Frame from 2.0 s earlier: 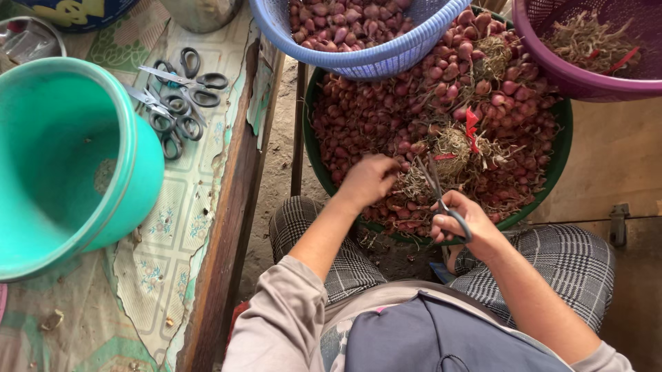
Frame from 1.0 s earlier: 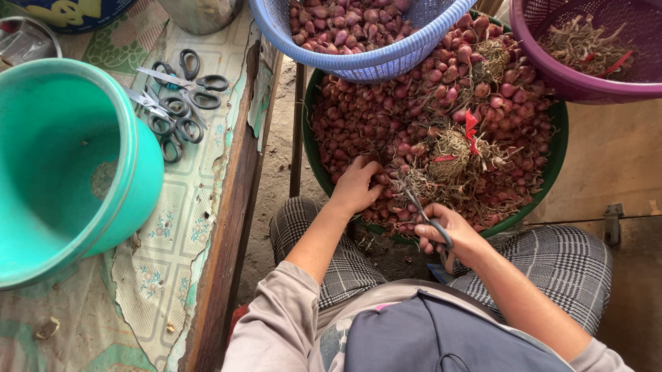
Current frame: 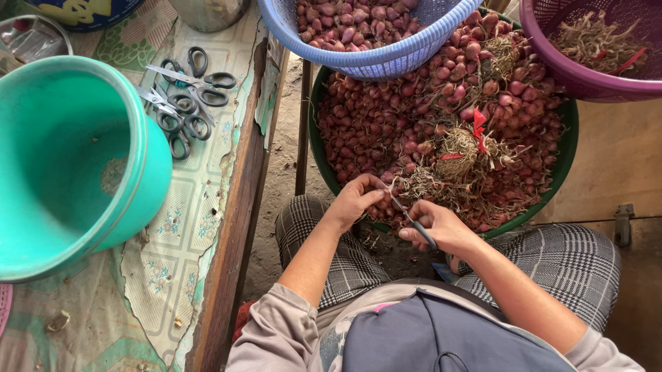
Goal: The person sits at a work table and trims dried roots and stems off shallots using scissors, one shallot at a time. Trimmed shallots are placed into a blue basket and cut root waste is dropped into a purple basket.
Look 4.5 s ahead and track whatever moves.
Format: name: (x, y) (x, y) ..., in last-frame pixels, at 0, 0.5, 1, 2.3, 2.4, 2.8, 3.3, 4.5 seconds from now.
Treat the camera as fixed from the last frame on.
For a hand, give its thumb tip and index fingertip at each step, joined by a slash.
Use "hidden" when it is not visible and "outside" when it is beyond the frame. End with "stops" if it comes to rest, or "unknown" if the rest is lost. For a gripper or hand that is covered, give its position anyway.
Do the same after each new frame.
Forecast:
grey-handled scissors: (412, 221) (419, 215) (418, 220) (420, 217) (428, 215) (450, 232) (431, 228) (450, 212)
left hand: (382, 192)/(384, 189) (388, 194)/(384, 190) (380, 175)/(380, 170) (399, 200)/(385, 194) (390, 196)/(382, 188) (400, 210)/(398, 201) (400, 207)/(401, 208) (410, 173)/(405, 165)
right hand: (402, 233)/(410, 221) (409, 229)/(418, 215) (408, 238)/(419, 218) (408, 226)/(418, 221) (415, 225)/(426, 218) (448, 250)/(450, 242) (423, 240)/(430, 232) (446, 226)/(445, 220)

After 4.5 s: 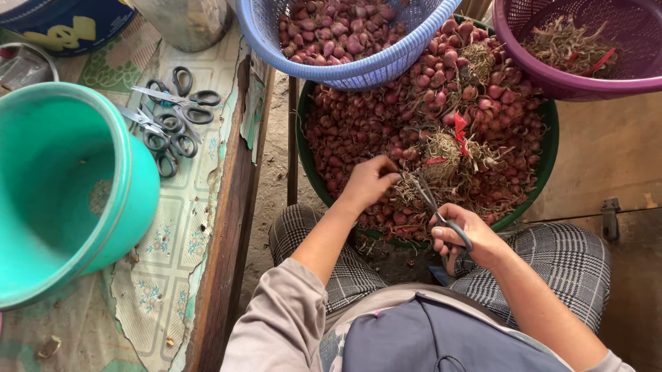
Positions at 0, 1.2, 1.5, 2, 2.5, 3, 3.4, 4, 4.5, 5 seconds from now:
grey-handled scissors: (439, 216) (439, 202) (450, 209) (430, 231) (427, 223) (456, 220) (452, 224) (433, 217) (442, 224) (445, 211)
small red shallot: hidden hidden hidden hidden hidden hidden (399, 193) (402, 199) (403, 203) (424, 208)
left hand: (398, 179)/(393, 172) (386, 185)/(387, 182) (396, 196)/(394, 186) (393, 196)/(389, 191) (393, 201)/(390, 199) (412, 202)/(397, 193) (414, 202)/(403, 196) (403, 195)/(401, 194) (399, 197)/(401, 197) (416, 204)/(425, 207)
right hand: (435, 230)/(434, 224) (435, 207)/(436, 207) (442, 219)/(444, 214) (428, 246)/(429, 242) (418, 235)/(424, 228) (452, 237)/(450, 227) (447, 239)/(451, 231) (423, 224)/(426, 218) (426, 231)/(432, 204) (426, 217)/(437, 193)

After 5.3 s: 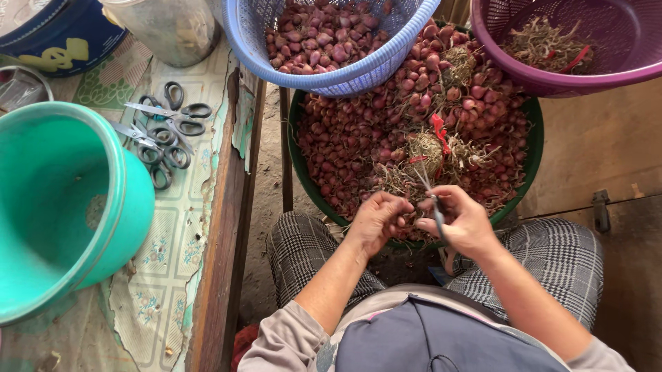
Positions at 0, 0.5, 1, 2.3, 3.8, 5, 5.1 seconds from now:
grey-handled scissors: (434, 205) (434, 224) (451, 161) (475, 172) (437, 184) (433, 178) (432, 173)
shallot bunch with dried stems and red tie: (423, 157) (423, 157) (423, 157) (437, 163) (433, 156) stops
left hand: (397, 200)/(398, 203) (407, 204)/(401, 206) (393, 55)/outside (385, 164)/(378, 154) (399, 142)/(391, 128) (405, 145)/(393, 141) (406, 149)/(395, 146)
right hand: (422, 225)/(429, 195) (427, 242)/(433, 228) (426, 179)/(455, 156) (456, 180)/(486, 152) (425, 192)/(435, 189) (420, 180)/(428, 185) (419, 176)/(426, 179)

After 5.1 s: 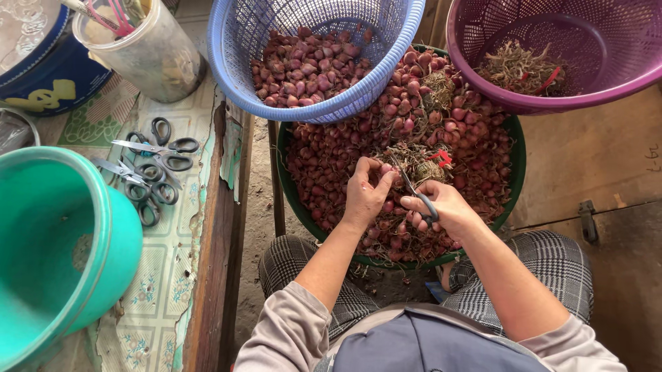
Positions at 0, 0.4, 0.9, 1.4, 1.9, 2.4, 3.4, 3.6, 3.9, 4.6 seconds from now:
grey-handled scissors: (419, 195) (430, 204) (424, 221) (428, 220) (418, 236) (410, 223) (421, 229) (437, 222) (453, 219) (411, 200)
small red shallot: hidden hidden hidden hidden (376, 213) (382, 212) (391, 222) hidden hidden hidden
left hand: (392, 172)/(381, 170) (379, 179)/(373, 181) (386, 197)/(374, 187) (378, 199)/(368, 192) (375, 209)/(379, 211) (385, 213)/(388, 210) (387, 213)/(396, 221) (361, 154)/(368, 153) (388, 151)/(381, 148) (390, 171)/(384, 171)
right hand: (407, 199)/(414, 200) (418, 212)/(424, 207) (419, 232)/(426, 227) (424, 232)/(429, 228) (413, 250)/(421, 243) (403, 236)/(415, 227) (415, 250)/(427, 230) (426, 239)/(438, 218) (437, 223)/(447, 209) (404, 203)/(406, 209)

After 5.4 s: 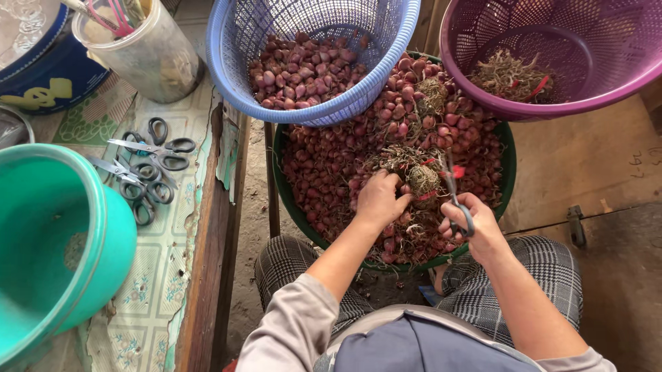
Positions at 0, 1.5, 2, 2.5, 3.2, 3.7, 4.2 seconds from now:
grey-handled scissors: (455, 200) (420, 235) (419, 238) (422, 234) (423, 230) (425, 237) (421, 233)
left hand: (408, 196)/(396, 190) (393, 206)/(390, 208) (387, 212)/(391, 213) (372, 116)/(339, 78) (382, 194)/(375, 184) (381, 181)/(375, 175) (373, 179)/(364, 172)
right hand: (446, 204)/(448, 205) (419, 243)/(416, 244) (413, 247)/(417, 246) (415, 244)/(418, 241) (419, 240)/(422, 236) (421, 249)/(422, 243) (413, 243)/(416, 240)

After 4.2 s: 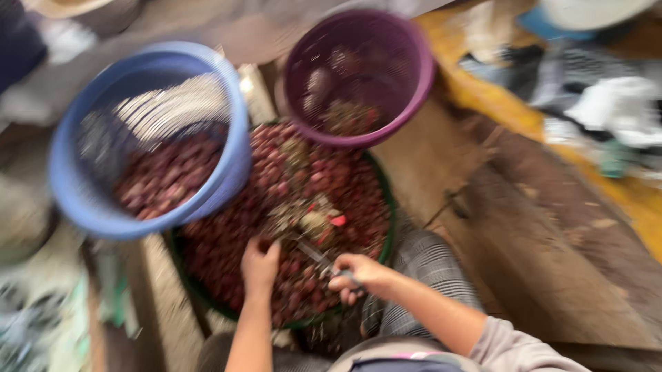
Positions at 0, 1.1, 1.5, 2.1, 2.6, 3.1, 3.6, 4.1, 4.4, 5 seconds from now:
grey-handled scissors: (335, 270) (315, 254) (313, 260) (304, 257) (326, 253) (322, 272) (314, 271) (321, 267) (320, 265) (313, 257)
left hand: (278, 240)/(268, 238) (266, 247)/(265, 245) (276, 239)/(271, 238) (278, 245)/(276, 244) (287, 272)/(276, 261) (289, 266)/(284, 260) (292, 267)/(295, 262) (284, 256)/(272, 249) (287, 259)/(275, 251) (283, 250)/(282, 249)
right hand: (331, 282)/(335, 278) (312, 261)/(315, 261) (308, 265)/(312, 270) (297, 267)/(307, 263) (327, 266)/(328, 263) (318, 280)/(327, 281) (311, 281)/(319, 278) (316, 275)/(319, 275) (316, 274)/(322, 273) (307, 270)/(315, 265)

